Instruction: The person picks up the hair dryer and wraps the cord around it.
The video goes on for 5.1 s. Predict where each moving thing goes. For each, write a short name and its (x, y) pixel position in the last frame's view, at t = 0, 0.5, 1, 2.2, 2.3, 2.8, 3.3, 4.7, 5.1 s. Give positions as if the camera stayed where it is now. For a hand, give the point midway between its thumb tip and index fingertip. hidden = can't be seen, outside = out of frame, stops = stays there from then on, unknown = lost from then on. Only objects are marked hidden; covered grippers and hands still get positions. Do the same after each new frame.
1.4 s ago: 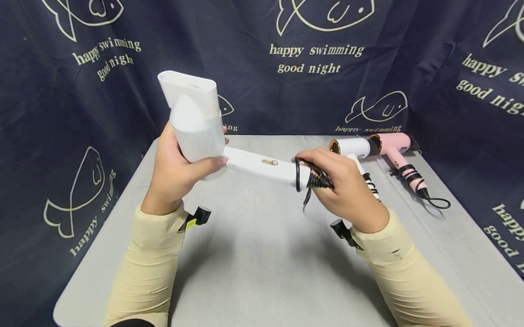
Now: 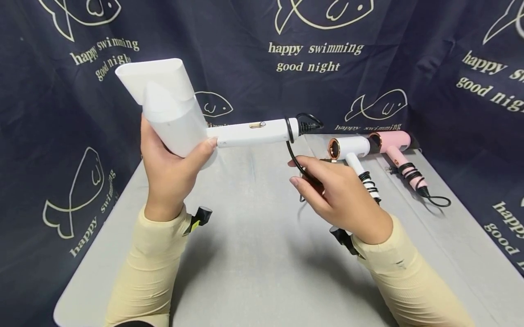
white hair dryer with flat nozzle and black cord: (195, 132) (200, 134) (216, 142) (221, 164) (222, 167) (215, 158) (211, 148) (211, 142) (219, 146)
left hand: (199, 117) (205, 123) (214, 133) (224, 155) (226, 156) (221, 148) (216, 134) (207, 129) (215, 133)
right hand: (297, 173) (303, 170) (304, 173) (303, 193) (304, 197) (303, 187) (303, 179) (292, 198) (299, 192)

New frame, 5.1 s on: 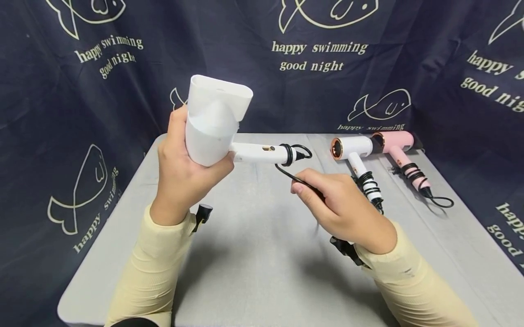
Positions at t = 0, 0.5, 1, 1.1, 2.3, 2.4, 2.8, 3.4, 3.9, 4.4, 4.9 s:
white hair dryer with flat nozzle and black cord: (223, 144) (233, 156) (238, 170) (237, 170) (230, 170) (228, 169) (225, 166) (222, 161) (218, 158) (210, 148) (209, 142)
left hand: (219, 131) (234, 143) (241, 158) (240, 159) (232, 157) (231, 155) (228, 152) (225, 144) (221, 140) (216, 133) (215, 130)
right hand: (302, 191) (305, 184) (306, 185) (306, 185) (307, 188) (307, 187) (305, 185) (305, 183) (306, 190) (297, 183) (290, 184)

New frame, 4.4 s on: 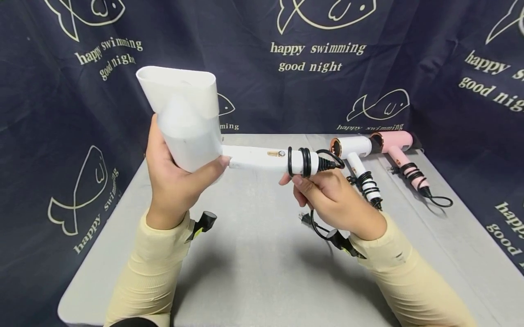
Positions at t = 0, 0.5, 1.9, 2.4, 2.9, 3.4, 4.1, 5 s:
white hair dryer with flat nozzle and black cord: (208, 148) (207, 142) (205, 138) (215, 140) (230, 147) (247, 169) (239, 170) (231, 163)
left hand: (214, 133) (213, 130) (209, 124) (214, 127) (227, 133) (248, 155) (245, 160) (234, 150)
right hand: (295, 183) (288, 184) (281, 199) (283, 199) (291, 190) (291, 193) (300, 186) (297, 190)

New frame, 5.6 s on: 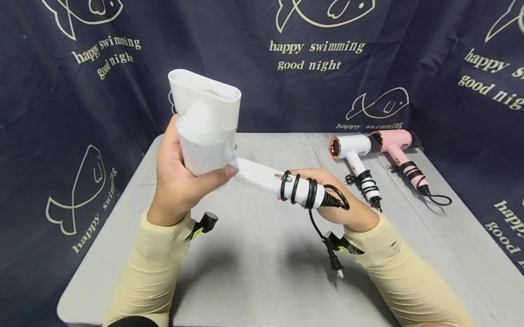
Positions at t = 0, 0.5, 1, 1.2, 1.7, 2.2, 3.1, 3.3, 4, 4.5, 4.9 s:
white hair dryer with flat nozzle and black cord: (223, 155) (215, 149) (197, 137) (198, 138) (196, 137) (196, 136) (221, 143) (228, 147) (239, 160) (242, 167) (237, 167)
left hand: (226, 142) (221, 133) (200, 122) (201, 124) (200, 123) (199, 121) (221, 129) (227, 133) (244, 148) (246, 155) (243, 155)
right hand: (296, 194) (289, 187) (280, 198) (280, 199) (280, 203) (279, 205) (283, 203) (285, 199) (295, 186) (298, 186) (300, 185)

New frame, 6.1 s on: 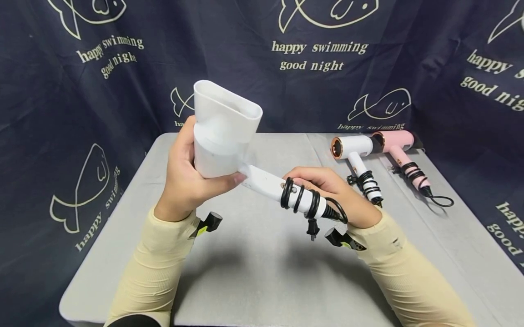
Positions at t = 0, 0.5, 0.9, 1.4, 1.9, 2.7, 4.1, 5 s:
white hair dryer with flat nozzle and black cord: (233, 162) (226, 151) (221, 145) (221, 139) (231, 139) (248, 154) (254, 177) (252, 164)
left hand: (237, 149) (230, 135) (226, 129) (223, 124) (227, 127) (250, 142) (261, 167) (258, 153)
right hand: (294, 188) (286, 190) (280, 192) (279, 197) (288, 188) (295, 191) (301, 184) (282, 190)

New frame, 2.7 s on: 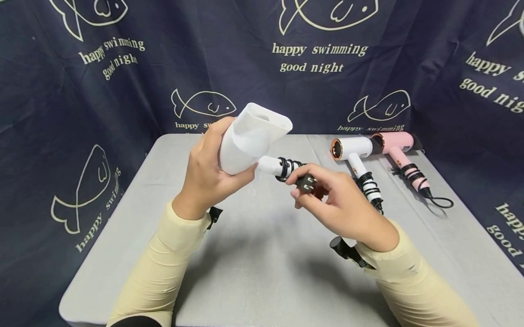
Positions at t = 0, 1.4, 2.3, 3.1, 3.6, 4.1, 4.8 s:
white hair dryer with flat nozzle and black cord: (249, 154) (255, 178) (252, 165) (279, 145) (299, 151) (305, 156) (307, 159)
left hand: (250, 143) (262, 167) (258, 153) (250, 142) (254, 147) stops
right hand: (295, 192) (301, 185) (283, 191) (294, 168) (309, 168) (313, 168) (318, 175)

